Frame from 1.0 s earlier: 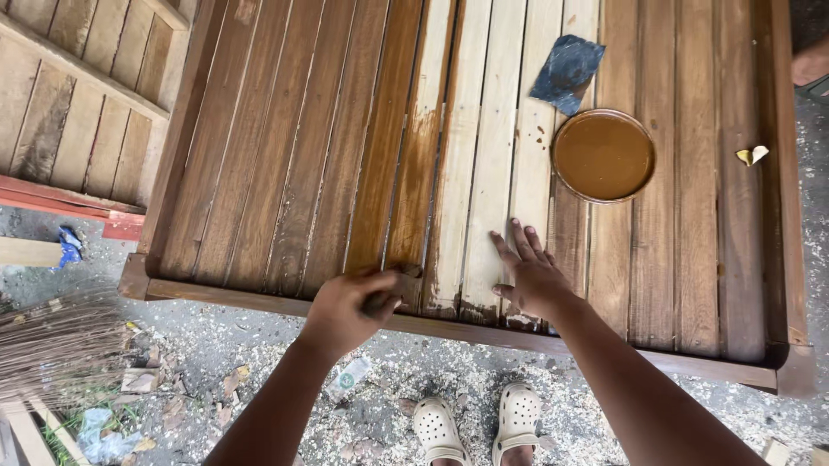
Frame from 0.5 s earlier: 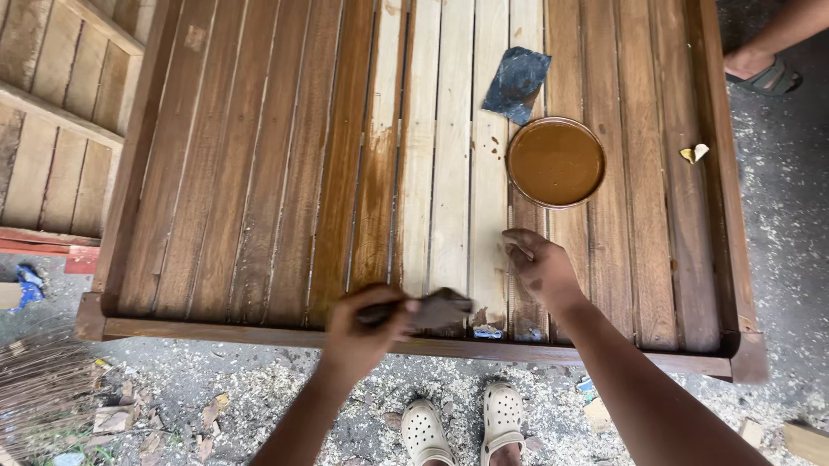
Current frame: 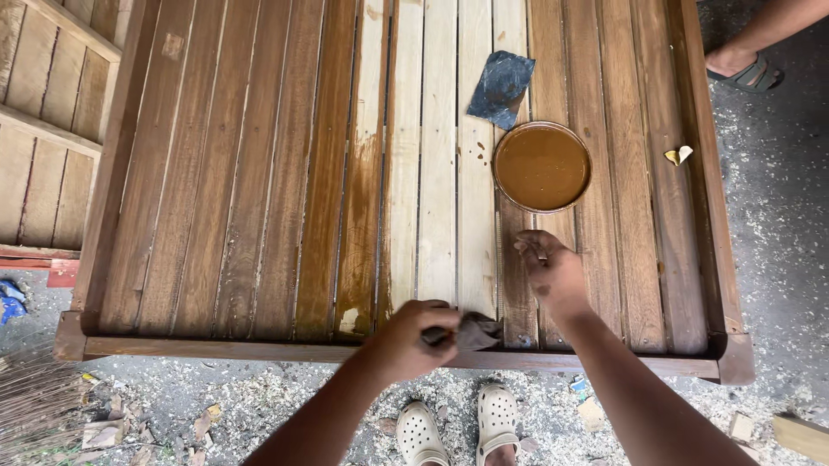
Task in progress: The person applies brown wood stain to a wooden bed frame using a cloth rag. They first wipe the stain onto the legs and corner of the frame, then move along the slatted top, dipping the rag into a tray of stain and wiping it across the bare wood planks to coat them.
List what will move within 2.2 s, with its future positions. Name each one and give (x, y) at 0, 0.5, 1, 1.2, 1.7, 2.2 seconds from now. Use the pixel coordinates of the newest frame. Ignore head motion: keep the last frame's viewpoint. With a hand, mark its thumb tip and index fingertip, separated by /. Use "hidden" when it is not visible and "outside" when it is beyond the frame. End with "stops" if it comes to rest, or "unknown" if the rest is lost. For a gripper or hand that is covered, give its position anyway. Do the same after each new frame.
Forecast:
dark stain-soaked cloth rag: (471, 333) (416, 324) (543, 320) (539, 345) (515, 331) (456, 333)
left hand: (458, 347)/(455, 344) (360, 366)/(374, 344) (496, 355)/(495, 329) (500, 372)/(507, 342) (471, 355)/(456, 347) (408, 353)/(418, 334)
right hand: (524, 250)/(521, 241) (520, 255)/(515, 247) (535, 239)/(533, 231) (530, 249)/(526, 239) (559, 251)/(553, 243) (493, 254)/(490, 245)

